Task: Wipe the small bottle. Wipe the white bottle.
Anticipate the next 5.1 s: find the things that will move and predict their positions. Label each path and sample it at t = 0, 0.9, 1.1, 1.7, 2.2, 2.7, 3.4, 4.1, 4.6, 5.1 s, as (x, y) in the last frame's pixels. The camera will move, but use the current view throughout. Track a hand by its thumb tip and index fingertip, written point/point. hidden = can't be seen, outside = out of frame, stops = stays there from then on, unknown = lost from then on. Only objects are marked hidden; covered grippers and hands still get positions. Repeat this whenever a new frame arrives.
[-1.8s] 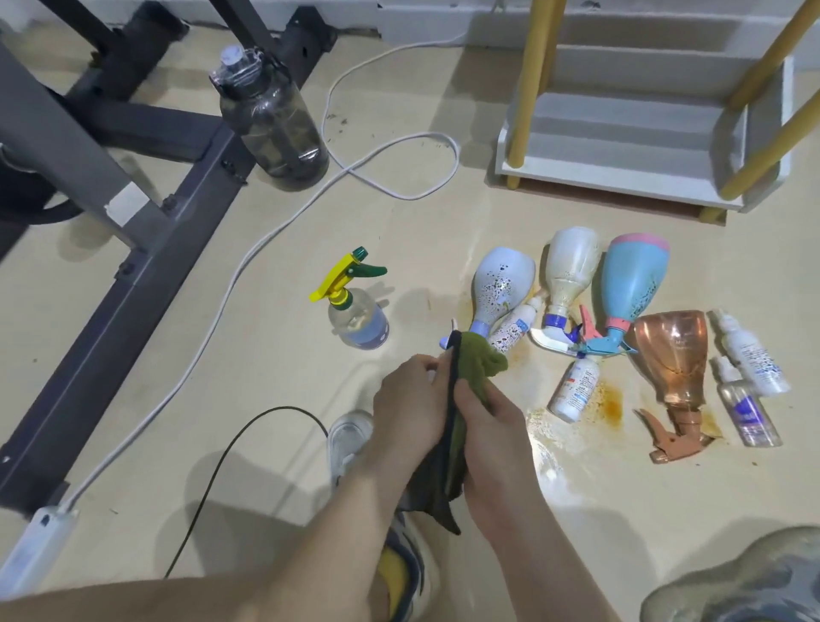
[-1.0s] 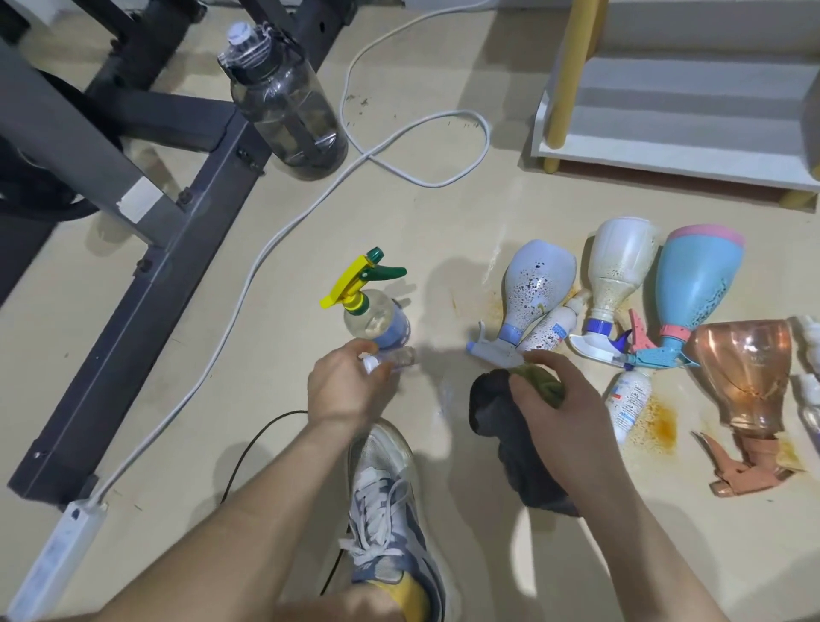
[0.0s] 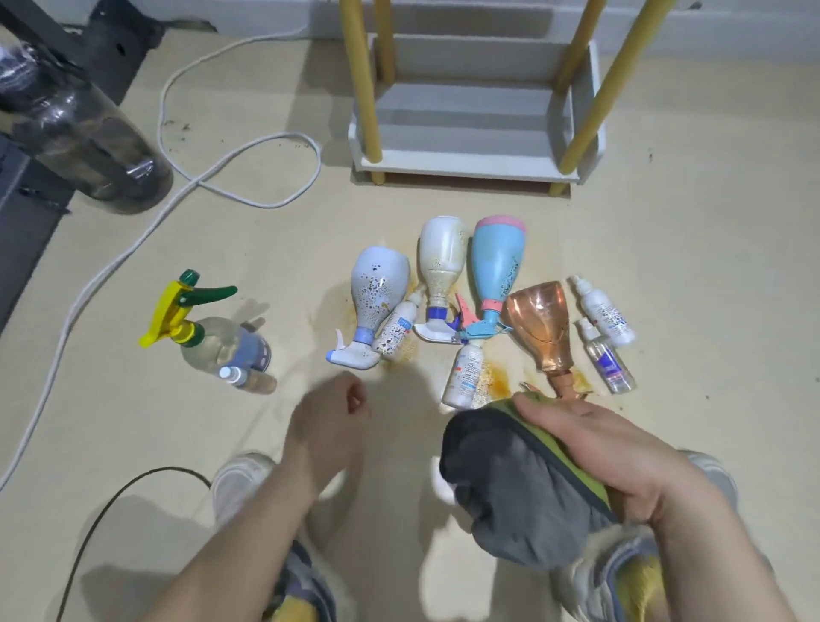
white spray bottle with blue and red label: (465, 373) (492, 360) (505, 363) (524, 389) (502, 378) (484, 412) (517, 428) (467, 441) (515, 480) (476, 382)
green and gray cloth: (523, 483) (534, 423) (530, 400) (544, 549) outside outside outside outside outside outside
left hand: (358, 404)/(358, 408) (517, 399)/(507, 412) (541, 424)/(531, 439) (554, 457)/(556, 471) (636, 522)/(559, 493) outside/(524, 514) (601, 577)/(483, 533) (476, 559)/(509, 428) (531, 581)/(539, 435) (489, 442)/(474, 361)
right hand: (499, 387)/(497, 426) (569, 360)/(533, 372) (535, 360)/(529, 347) (571, 400)/(587, 465) (614, 474)/(541, 486) (571, 596)/(594, 593) (580, 459)/(607, 446) (601, 583)/(599, 569) (587, 476)/(630, 502) (538, 588)/outside

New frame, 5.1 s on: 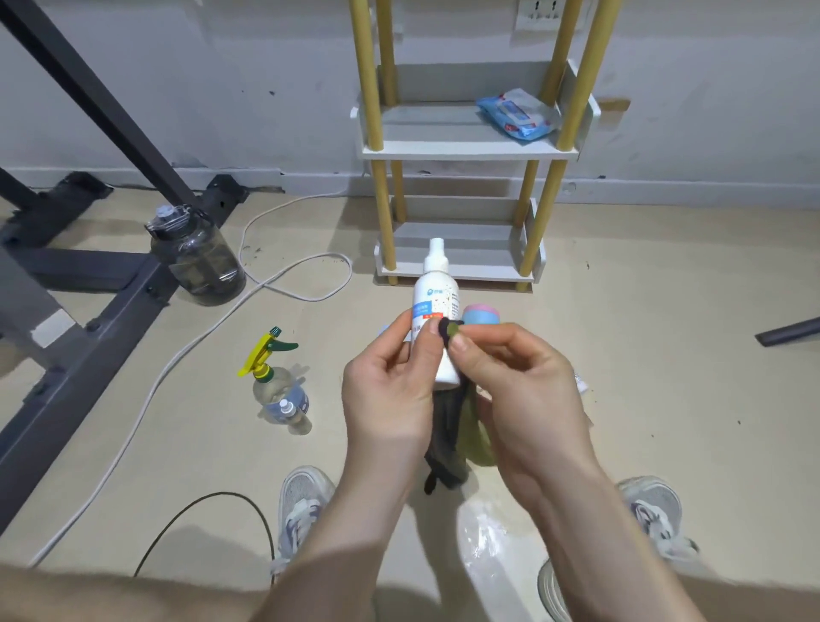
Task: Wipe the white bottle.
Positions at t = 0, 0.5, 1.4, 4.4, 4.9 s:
white spray bottle with blue and red label: (436, 314) (450, 340) (449, 305) (453, 362) (438, 358)
green and gray cloth: (455, 421) (466, 470) (427, 438) (417, 468) (416, 452)
left hand: (437, 322)/(434, 304) (485, 386)/(437, 344) (449, 339)/(433, 318) (401, 306)/(419, 360) unknown
right hand: (446, 343)/(447, 337) (441, 361)/(474, 335) (451, 333)/(465, 303) (429, 357)/(434, 339) unknown

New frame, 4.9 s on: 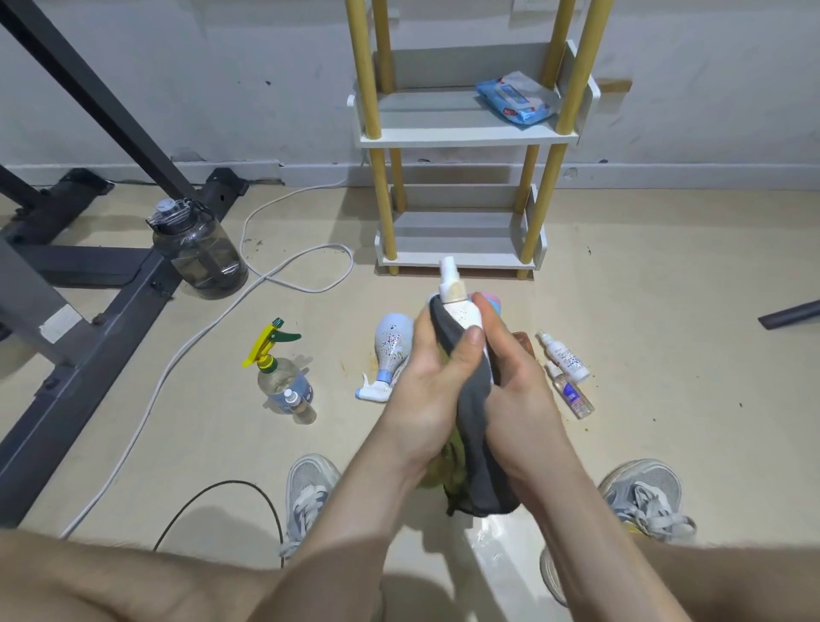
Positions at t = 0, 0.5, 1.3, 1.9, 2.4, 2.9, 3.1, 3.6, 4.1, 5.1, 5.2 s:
white spray bottle with blue and red label: (437, 342) (422, 339) (459, 353) (476, 338) (466, 349) (473, 349) (468, 355) (497, 335) (457, 343) (462, 299) (471, 307)
green and gray cloth: (416, 434) (416, 422) (434, 399) (460, 323) (443, 417) (446, 395) (449, 443) (463, 381) (440, 430) (452, 406) (467, 375)

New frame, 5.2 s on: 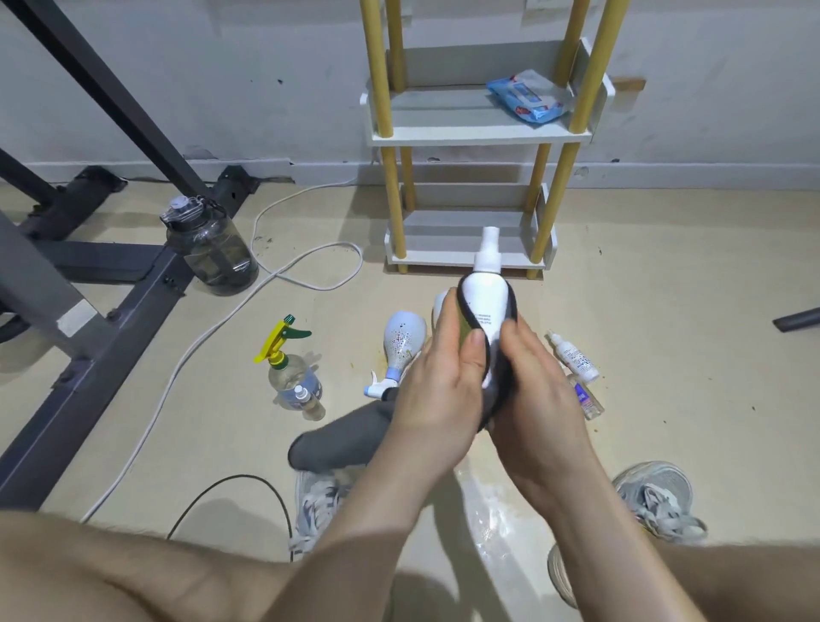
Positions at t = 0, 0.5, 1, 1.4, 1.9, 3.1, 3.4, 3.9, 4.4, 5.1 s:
white spray bottle with blue and red label: (486, 305) (482, 318) (478, 334) (385, 263) (506, 360) (498, 374) (491, 372) (481, 326) (462, 302) (465, 357)
green and gray cloth: (480, 372) (490, 420) (475, 470) (533, 443) (480, 315) (519, 397) (517, 386) (492, 348) (471, 329) (473, 433)
left hand: (487, 325)/(476, 278) (504, 310)/(510, 317) (515, 353)/(503, 310) (407, 274)/(400, 275) (529, 383)/(491, 337) (520, 380)/(498, 328) (502, 387)/(499, 350) (466, 353)/(467, 342) (447, 325)/(451, 303) (501, 400)/(469, 304)
right hand: (482, 325)/(470, 296) (497, 331)/(478, 327) (459, 398)/(468, 403) (511, 353)/(494, 366) (517, 308)/(504, 287) (534, 333)/(517, 325) (527, 333)/(512, 324) (475, 350)/(465, 328) (463, 344)/(445, 325) (479, 385)/(457, 336)

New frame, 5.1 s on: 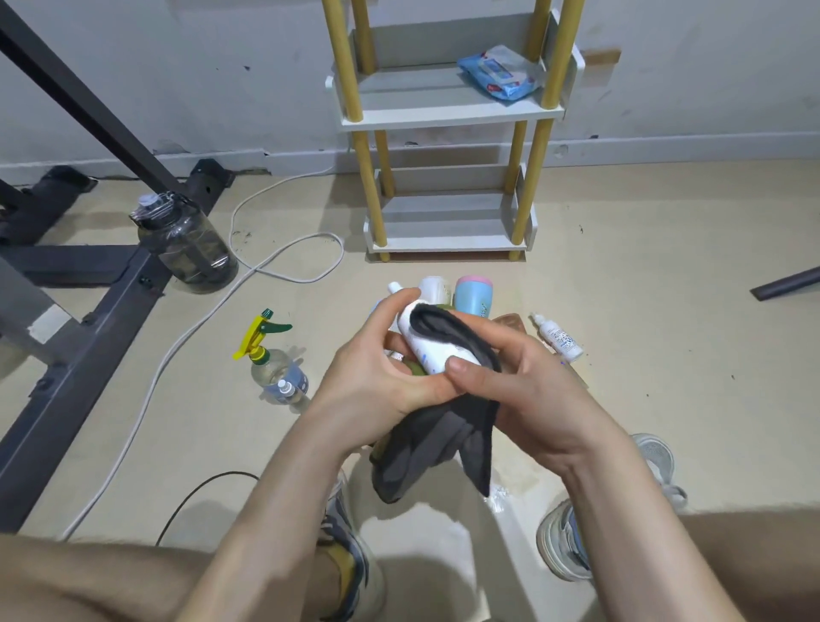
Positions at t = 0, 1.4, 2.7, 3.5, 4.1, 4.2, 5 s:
white spray bottle with blue and red label: (432, 341) (419, 268) (432, 323) (421, 316) (435, 304) (420, 273) (416, 302)
green and gray cloth: (442, 417) (458, 332) (457, 336) (445, 299) (463, 316) (441, 334) (454, 307)
left hand: (468, 382)/(434, 288) (424, 275)/(423, 253) (446, 331)/(464, 275) (412, 257)/(431, 235) (460, 302)/(415, 248) (436, 283)/(422, 250) (406, 262)/(431, 309)
right hand: (446, 368)/(424, 320) (427, 306)/(433, 261) (435, 296)/(460, 243) (422, 282)/(428, 213) (449, 278)/(444, 235) (429, 292)/(426, 240) (448, 295)/(440, 249)

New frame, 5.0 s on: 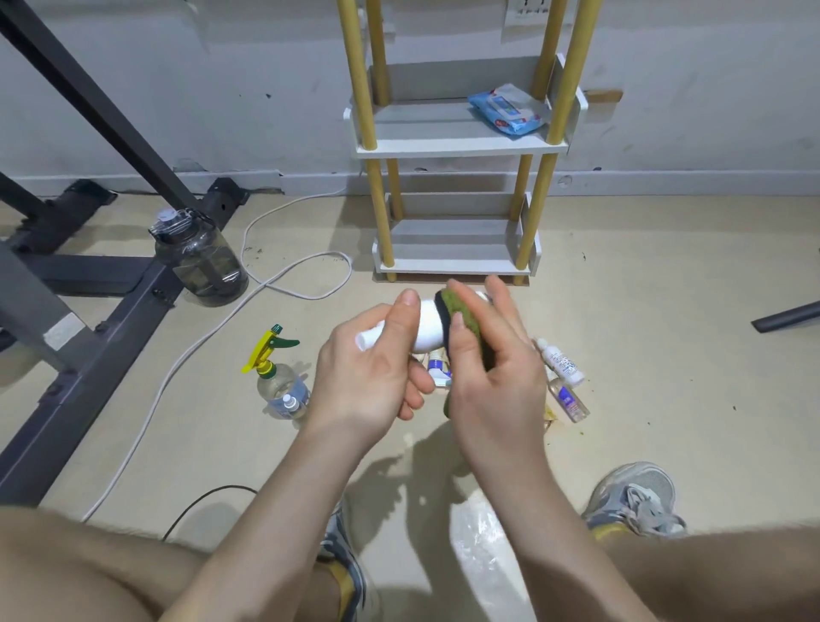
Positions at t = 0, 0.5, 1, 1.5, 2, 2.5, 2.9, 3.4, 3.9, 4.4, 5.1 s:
white spray bottle with blue and red label: (425, 326) (424, 350) (456, 344) (491, 337) (481, 331) (443, 324) (452, 328) (539, 289) (426, 283) (415, 365) (426, 354)
green and gray cloth: (461, 331) (442, 415) (485, 353) (435, 403) (426, 407) (442, 415) (427, 401) (379, 366) (428, 353) (399, 342) (396, 362)
left hand: (418, 288)/(439, 332) (450, 348)/(459, 299) (429, 315)/(450, 364) (425, 343)/(432, 306) (426, 326)/(450, 325) (445, 328)/(433, 336) (421, 303)/(430, 317) (356, 281)/(359, 317) (446, 327)/(410, 301) (400, 278)/(403, 296) (390, 272)/(397, 305)
right hand: (455, 320)/(449, 277) (449, 312)/(425, 285) (472, 298)/(515, 259) (467, 340)/(454, 307) (444, 342)/(477, 294) (459, 315)/(434, 305) (438, 331)/(428, 312) (568, 283)/(581, 295) (421, 351)/(413, 313) (408, 384)/(380, 348) (412, 369)/(432, 345)

